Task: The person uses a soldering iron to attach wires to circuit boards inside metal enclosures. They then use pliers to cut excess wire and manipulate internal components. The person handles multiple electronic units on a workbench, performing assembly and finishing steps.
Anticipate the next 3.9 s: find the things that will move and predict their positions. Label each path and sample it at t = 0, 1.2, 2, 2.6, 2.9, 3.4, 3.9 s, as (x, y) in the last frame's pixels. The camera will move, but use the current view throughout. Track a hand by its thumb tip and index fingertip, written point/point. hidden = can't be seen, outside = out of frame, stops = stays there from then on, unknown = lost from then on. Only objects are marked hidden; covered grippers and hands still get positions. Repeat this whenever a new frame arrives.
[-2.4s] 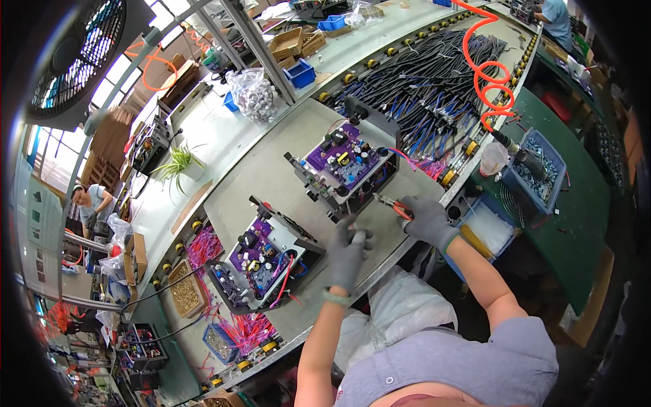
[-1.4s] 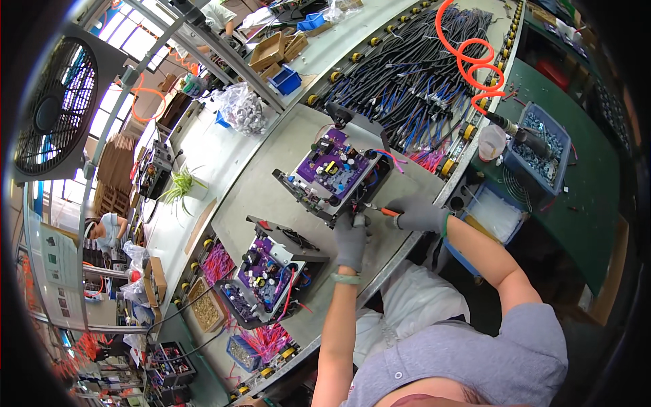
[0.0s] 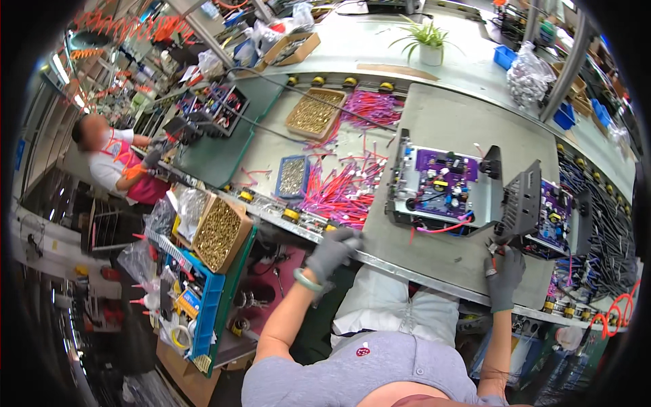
left hand: (358, 241)/(362, 237) (405, 154)/(400, 128) (416, 156)/(417, 144) (415, 153)/(415, 142) (417, 154)/(417, 144) (413, 153)/(414, 142) (425, 152)/(423, 135)
right hand: (489, 261)/(505, 246) (519, 206)/(525, 193) (473, 154)/(464, 140) (479, 158)/(478, 158) (472, 156)/(473, 156) (465, 153)/(458, 148) (470, 209)/(466, 203)

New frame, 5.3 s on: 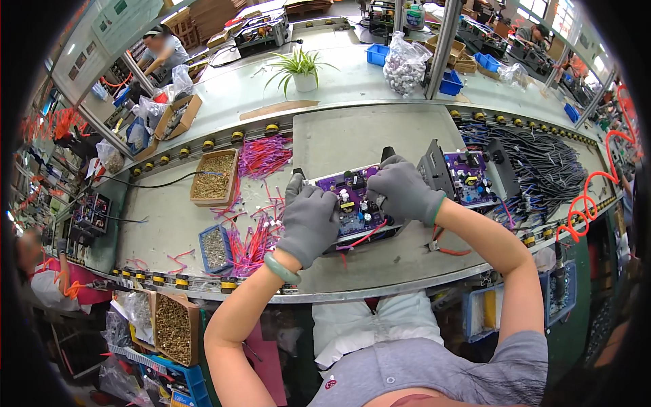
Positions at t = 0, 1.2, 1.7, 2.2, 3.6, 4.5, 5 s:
thin wire with white connectors: hidden hidden hidden hidden (347, 286) (309, 192) (309, 193)
left hand: (334, 210)/(331, 198) (347, 253)/(345, 249) (376, 218)/(381, 222) (375, 243)/(378, 222) (351, 271)/(352, 258) (316, 169)/(313, 186) (309, 165)/(310, 185)
right hand: (379, 197)/(374, 196) (364, 224)/(361, 220) (390, 192)/(390, 196) (390, 196)/(384, 193) (356, 210)/(353, 197) (336, 236)/(337, 230) (326, 234)/(328, 232)

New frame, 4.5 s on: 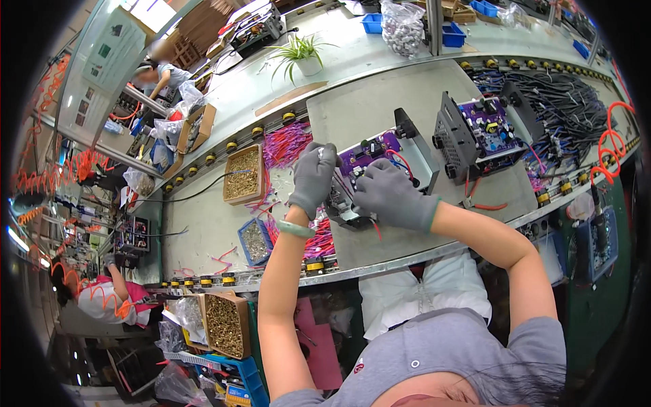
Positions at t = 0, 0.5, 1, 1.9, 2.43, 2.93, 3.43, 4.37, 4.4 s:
left hand: (331, 146)/(333, 163) (324, 143)/(330, 163) (321, 145)/(330, 165) (325, 148)/(332, 162) (332, 158)/(337, 153) (331, 176)/(330, 167) (325, 183)/(315, 163) (326, 190)/(329, 175) (326, 190)/(329, 175)
right hand: (363, 207)/(363, 201) (354, 207)/(355, 205) (358, 202)/(354, 198) (355, 204)/(357, 202) (342, 193)/(344, 182) (334, 181)/(330, 177) (336, 167)/(331, 166) (334, 179)/(336, 183) (334, 178)/(336, 182)

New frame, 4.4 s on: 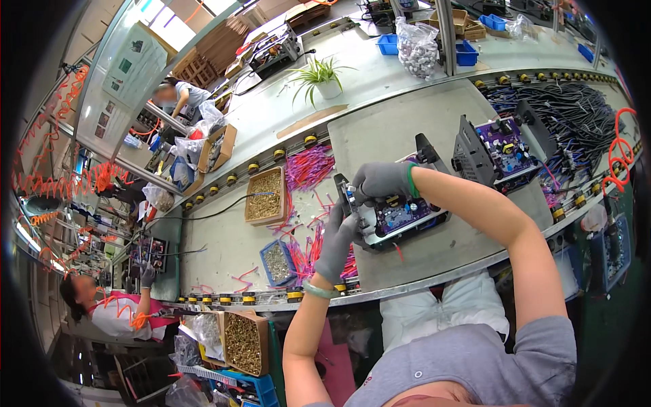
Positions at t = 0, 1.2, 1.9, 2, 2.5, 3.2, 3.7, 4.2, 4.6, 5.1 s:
open metal unit with purple circuit board: (394, 200) (395, 196) (398, 198) (398, 196) (408, 193) (398, 197) (396, 198) stops
thin wire with white connectors: (354, 194) (354, 192) (354, 192) (354, 191) (371, 211) hidden hidden hidden hidden hidden
thin wire with white connectors: hidden hidden hidden hidden hidden (319, 218) (384, 176) (386, 179) (379, 195) (380, 196)
left hand: (352, 214)/(354, 199) (350, 217)/(353, 200) (356, 218)/(357, 202) (354, 215)/(357, 201) (313, 231)/(312, 229) (311, 209)/(318, 212) (380, 178)/(380, 171) (385, 191)/(388, 188) (381, 187)/(378, 181) (383, 190)/(380, 187)
right hand: (359, 202)/(361, 206) (377, 198)/(374, 197) (371, 202)/(370, 199) (369, 203)/(370, 200) (423, 169)/(412, 161) (420, 173)/(416, 171) (416, 173)/(413, 172) (415, 175)/(412, 174) stops

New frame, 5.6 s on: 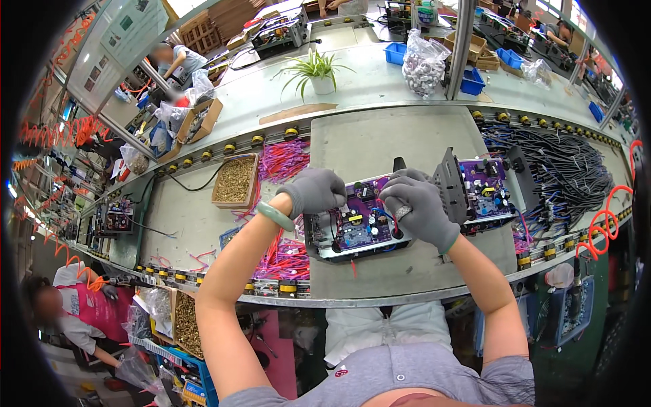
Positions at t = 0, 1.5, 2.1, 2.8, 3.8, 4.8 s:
thin wire with white connectors: (339, 208) (336, 212) (331, 212) (321, 197) (327, 187) (331, 190)
left hand: (341, 200)/(340, 199) (339, 204)/(337, 201) (341, 205)/(329, 195) (324, 199)/(314, 200) (317, 193)/(306, 172) (313, 204)/(316, 197)
right hand: (386, 201)/(385, 199) (386, 200)/(386, 198) (385, 200)/(384, 197) (327, 210)/(324, 200) (339, 191)/(336, 188) (341, 194)/(337, 191)

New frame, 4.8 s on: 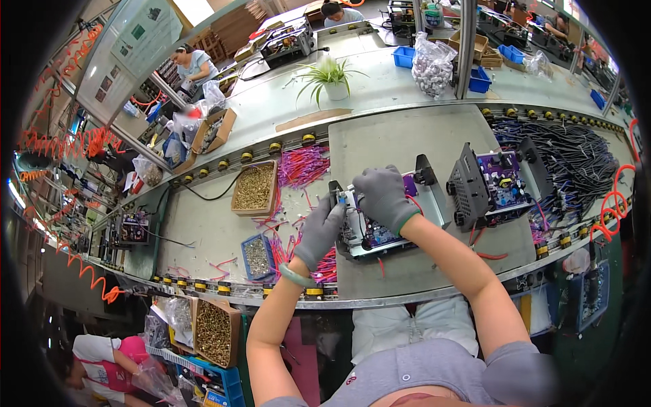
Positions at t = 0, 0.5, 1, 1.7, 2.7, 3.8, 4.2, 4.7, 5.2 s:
open metal unit with purple circuit board: (390, 211) (391, 210) (390, 211) (392, 212) (389, 212) (330, 223) stops
open metal unit with purple circuit board: (499, 184) (499, 184) (499, 184) (505, 183) (501, 181) (454, 191) (442, 192) stops
gray conveyor work pallet: (424, 198) (424, 198) (424, 198) (424, 198) (417, 197) (394, 200) (387, 204) (396, 198) (399, 197)
thin wire with white connectors: hidden hidden hidden hidden hidden (226, 193) (415, 142) (434, 156) (434, 164)
left hand: (339, 205)/(341, 199) (340, 205)/(341, 198) (343, 205)/(341, 199) (299, 236)/(305, 236) (317, 227)/(315, 225) (244, 197)/(246, 201) (414, 164)/(410, 161) (424, 175)/(420, 174) (428, 182)/(424, 178)
right hand: (365, 195)/(361, 191) (359, 198)/(359, 194) (354, 201)/(353, 197) (456, 187)/(453, 175) (445, 196)/(440, 168) (493, 177)/(490, 164) (474, 173)/(478, 159) (471, 175)/(479, 162) (471, 177)/(479, 160)

